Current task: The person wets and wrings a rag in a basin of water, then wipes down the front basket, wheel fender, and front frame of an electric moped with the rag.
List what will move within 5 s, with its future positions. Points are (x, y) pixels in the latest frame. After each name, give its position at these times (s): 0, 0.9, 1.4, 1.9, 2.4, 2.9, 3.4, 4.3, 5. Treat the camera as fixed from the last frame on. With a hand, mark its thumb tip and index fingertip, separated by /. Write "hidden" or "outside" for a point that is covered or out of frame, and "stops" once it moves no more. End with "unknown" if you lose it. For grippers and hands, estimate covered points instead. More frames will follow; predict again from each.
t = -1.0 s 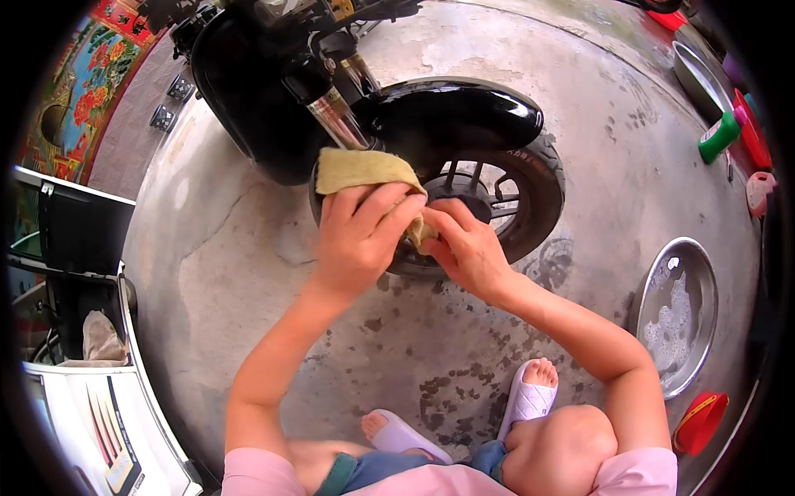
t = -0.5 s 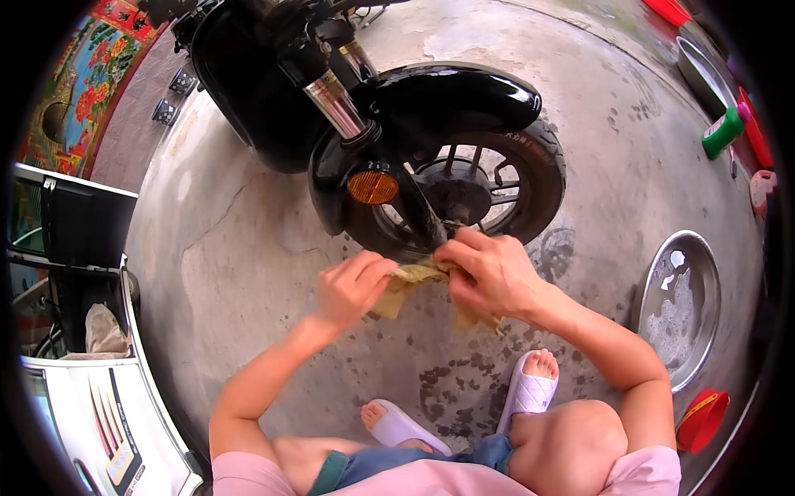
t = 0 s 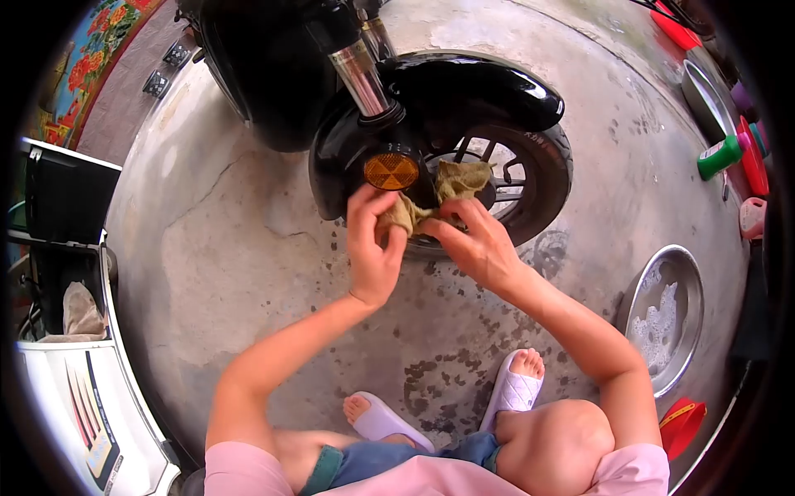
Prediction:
yellow-green rag: (425, 208) (375, 169) (383, 206) (452, 297) (405, 219) (461, 297) (469, 285) (496, 278) (478, 161)
left hand: (396, 221)/(393, 191) (367, 171)/(379, 146) (366, 205)/(370, 174) (435, 297)/(442, 279) (421, 256)/(442, 240) (438, 303)/(447, 293) (307, 89)/(258, 31) (287, 45)/(244, 11) (323, 159)/(306, 119)
right hand: (449, 236)/(432, 224) (399, 202)/(418, 172) (413, 219)/(416, 203) (460, 283)/(447, 270) (459, 240)/(449, 222) (477, 290)/(470, 271) (487, 276)/(465, 229) (514, 264)/(485, 230) (480, 188)/(465, 98)

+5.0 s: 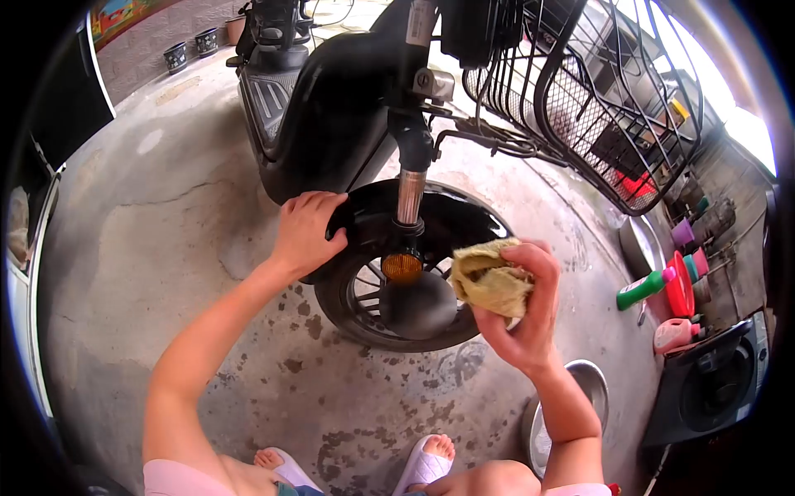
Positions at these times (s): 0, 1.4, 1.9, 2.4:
yellow-green rag: (492, 280) (408, 93) (419, 95) (455, 96)
right hand: (485, 294)/(500, 249) (440, 119)/(422, 94) (440, 135)/(437, 101) (444, 98)/(451, 70)

